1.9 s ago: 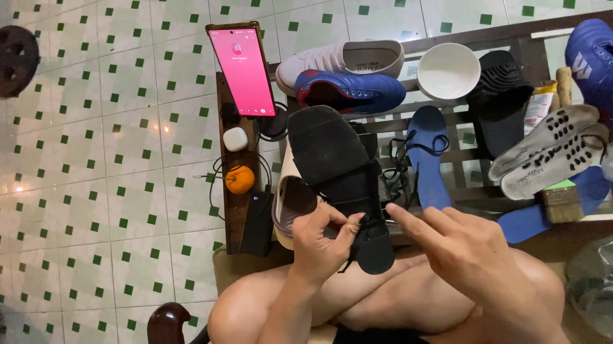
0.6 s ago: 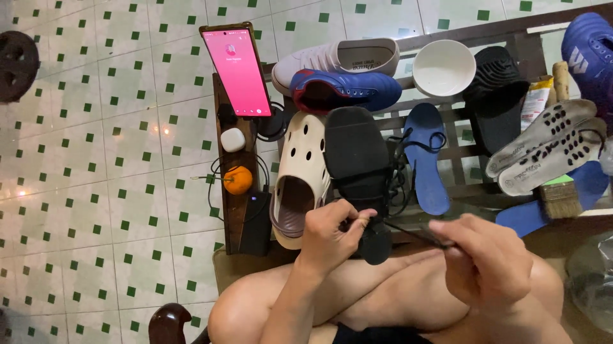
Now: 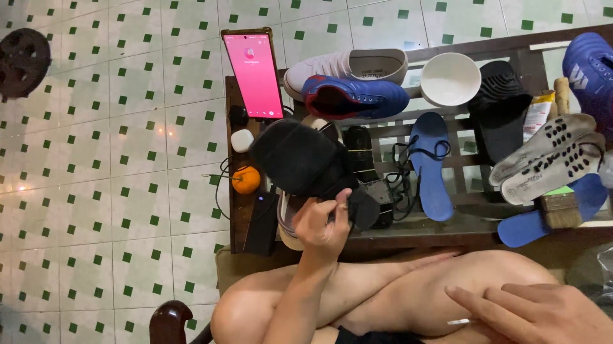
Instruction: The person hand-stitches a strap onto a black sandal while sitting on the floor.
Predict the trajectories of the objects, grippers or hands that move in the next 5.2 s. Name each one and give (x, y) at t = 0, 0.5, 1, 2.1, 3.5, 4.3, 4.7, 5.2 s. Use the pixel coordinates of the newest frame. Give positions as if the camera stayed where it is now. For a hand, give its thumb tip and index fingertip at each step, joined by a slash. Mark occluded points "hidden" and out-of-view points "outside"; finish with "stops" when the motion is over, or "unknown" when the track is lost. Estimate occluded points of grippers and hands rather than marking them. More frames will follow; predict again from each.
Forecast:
black sandal: (314, 172) (369, 188) (368, 187) (370, 177) (383, 174) (389, 172) (390, 169) (378, 170)
metal tweezers: (464, 321) (419, 215) (416, 213) (409, 199) (428, 199) (428, 203) (425, 204) (411, 205)
left hand: (340, 193)/(336, 207) (390, 223)/(372, 232) (369, 230)/(363, 228) (369, 245)/(366, 253) (366, 225)/(365, 218) (371, 234)/(369, 237) (366, 228)/(365, 228) (359, 223)/(355, 227)
right hand: (491, 331)/(451, 291) (401, 211)/(395, 222) (397, 216)/(406, 222) (394, 206)/(386, 207) (407, 207)/(402, 208) (406, 206)/(400, 191) (403, 206)/(399, 188) (390, 204)/(394, 212)

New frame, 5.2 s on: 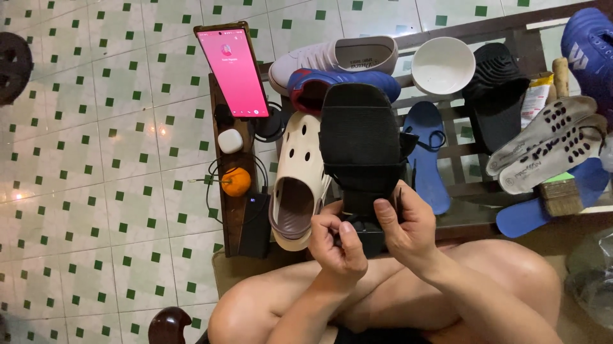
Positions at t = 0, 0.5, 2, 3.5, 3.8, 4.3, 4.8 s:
black sandal: (364, 168) (361, 164) (335, 169) (371, 178) (376, 173) (364, 180) (368, 179)
metal tweezers: (399, 203) (389, 202) (368, 216) (410, 214) (417, 204) (410, 205) (412, 212)
left hand: (347, 225)/(343, 228) (340, 222)/(336, 224) (336, 235)/(332, 234) (350, 220)/(355, 216) (352, 231)/(358, 220) (351, 223)/(357, 220) (356, 226)/(362, 227)
right hand: (378, 202)/(383, 211) (408, 213)/(397, 197) (377, 218)/(377, 209) (387, 217)/(390, 221) (394, 216)/(388, 216) (388, 217)/(394, 224) (393, 218)/(395, 221)

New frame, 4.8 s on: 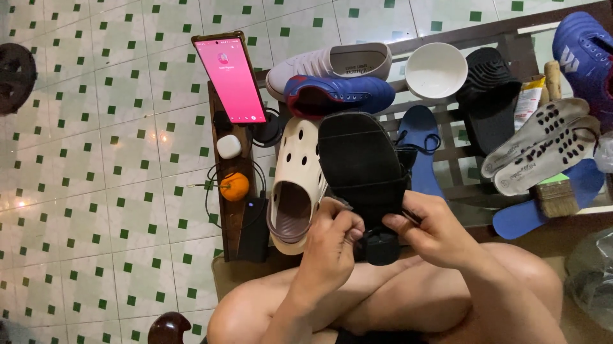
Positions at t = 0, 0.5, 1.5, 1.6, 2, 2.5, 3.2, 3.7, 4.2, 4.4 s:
black sandal: (367, 183) (368, 187) (361, 193) (360, 191) (362, 188) (355, 191) (345, 197) (334, 186) (320, 189) (326, 195)
metal tweezers: (411, 216) (415, 216) (404, 225) (405, 224) (408, 220) (404, 218) (401, 216) (388, 219) (376, 224) (375, 222)
left hand: (355, 230)/(361, 231) (353, 240)/(363, 247) (354, 244)/(344, 248) (354, 237)/(346, 243) (361, 218)/(350, 232) (356, 235)/(356, 230) (355, 226)/(377, 190) (343, 217)/(357, 176) (344, 219)/(337, 171) (355, 223)/(343, 172)
right hand: (392, 222)/(394, 225) (396, 222)/(402, 228) (388, 231)/(392, 235) (387, 230)/(391, 236) (390, 227)/(396, 233) (385, 225)/(411, 233) (378, 232)/(392, 243) (424, 238)/(392, 201) (385, 236)/(385, 224) (384, 233)/(387, 223)

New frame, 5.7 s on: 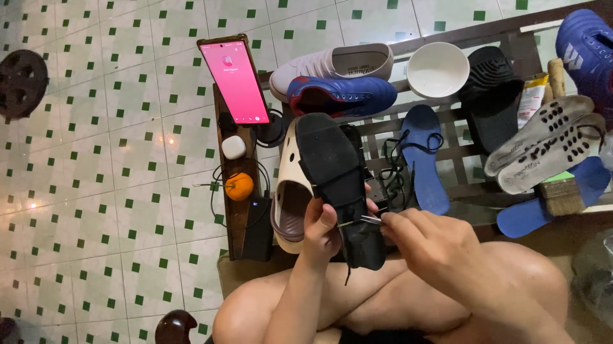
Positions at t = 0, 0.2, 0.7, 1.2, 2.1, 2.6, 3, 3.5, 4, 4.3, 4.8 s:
black sandal: (340, 186) (344, 186) (343, 187) (339, 186) (349, 188) (345, 187) (344, 187) (351, 189) (355, 189) (356, 189) (344, 183)
metal tweezers: (374, 221) (370, 222) (369, 223) (373, 226) (378, 218) (391, 212) (374, 227) (377, 226) (374, 228) (380, 215) (426, 299)
left hand: (325, 209)/(351, 182) (339, 213)/(350, 180) (348, 221)/(348, 180) (347, 223)/(347, 180) (349, 219)/(357, 182) (338, 211)/(355, 182) (350, 221)/(352, 178) (355, 221)/(360, 183) (358, 222)/(361, 182) (355, 219)/(363, 184) (335, 202)/(352, 176)
right hand: (390, 230)/(384, 215) (388, 230)/(379, 215) (381, 231)/(381, 224) (382, 235)/(386, 232) (386, 223)/(389, 222) (404, 225)/(405, 220) (383, 236)/(388, 230) (385, 231)/(393, 229) (382, 234)/(388, 227) (388, 222)/(394, 222) (436, 299)/(448, 298)

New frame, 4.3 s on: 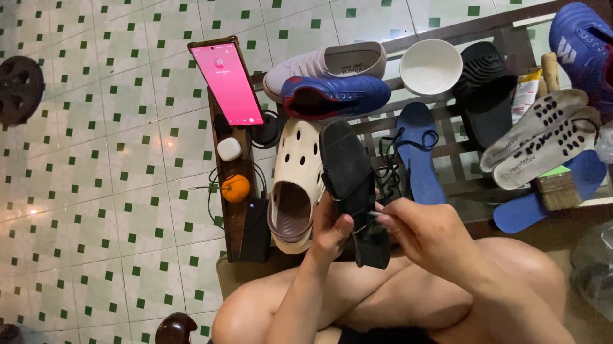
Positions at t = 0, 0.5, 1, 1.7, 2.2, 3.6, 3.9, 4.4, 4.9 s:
black sandal: (351, 189) (340, 184) (332, 185) (357, 162) (361, 166) (347, 172) (361, 173) stops
metal tweezers: (375, 215) (423, 298) (397, 210) (405, 193) (404, 198) hidden (401, 207) (386, 224) (388, 236)
left hand: (351, 219)/(359, 183) (331, 203)/(347, 176) (320, 204)/(351, 176) (347, 202)/(350, 213) (356, 219)/(355, 231) (352, 212)/(335, 204) (355, 214)/(340, 214) (354, 215)/(340, 234) (353, 224)/(339, 242)
right hand: (384, 221)/(390, 221) (433, 298)/(444, 297) (377, 219)/(370, 212) (384, 186)/(392, 200) (385, 189)/(393, 207) (385, 187)/(384, 178) (380, 212)/(372, 204) (378, 208)/(373, 215) (382, 223)/(370, 215)

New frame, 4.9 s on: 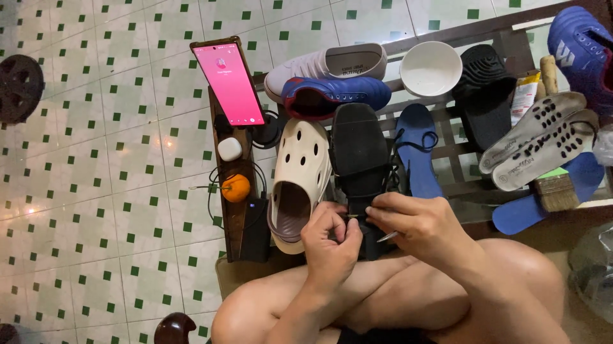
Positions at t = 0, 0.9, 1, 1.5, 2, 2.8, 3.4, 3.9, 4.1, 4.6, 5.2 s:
black sandal: (362, 176) (371, 179) (372, 179) (366, 177) (369, 178) (372, 181) (376, 185) (381, 186) (382, 187) (377, 184) (368, 189)
metal tweezers: (389, 236) (392, 247) (393, 247) (399, 241) (420, 222) (393, 220) (386, 224) stops
left hand: (355, 224)/(340, 242) (364, 231)/(345, 253) (363, 232)/(344, 254) (363, 232)/(344, 255) (358, 230)/(338, 252) (350, 234)/(325, 250) (352, 235)/(328, 251) (357, 236)/(333, 250) (357, 234)/(333, 250) (358, 234)/(336, 253) (367, 235)/(374, 226)
right hand: (383, 223)/(372, 215) (389, 232)/(375, 223) (390, 244)/(375, 222) (392, 241)/(381, 217) (393, 223)/(392, 216) (429, 231)/(398, 208) (404, 228)/(395, 216) (394, 228)/(391, 220) (398, 221)/(394, 219) (392, 230)/(387, 216) (393, 223)/(389, 217)

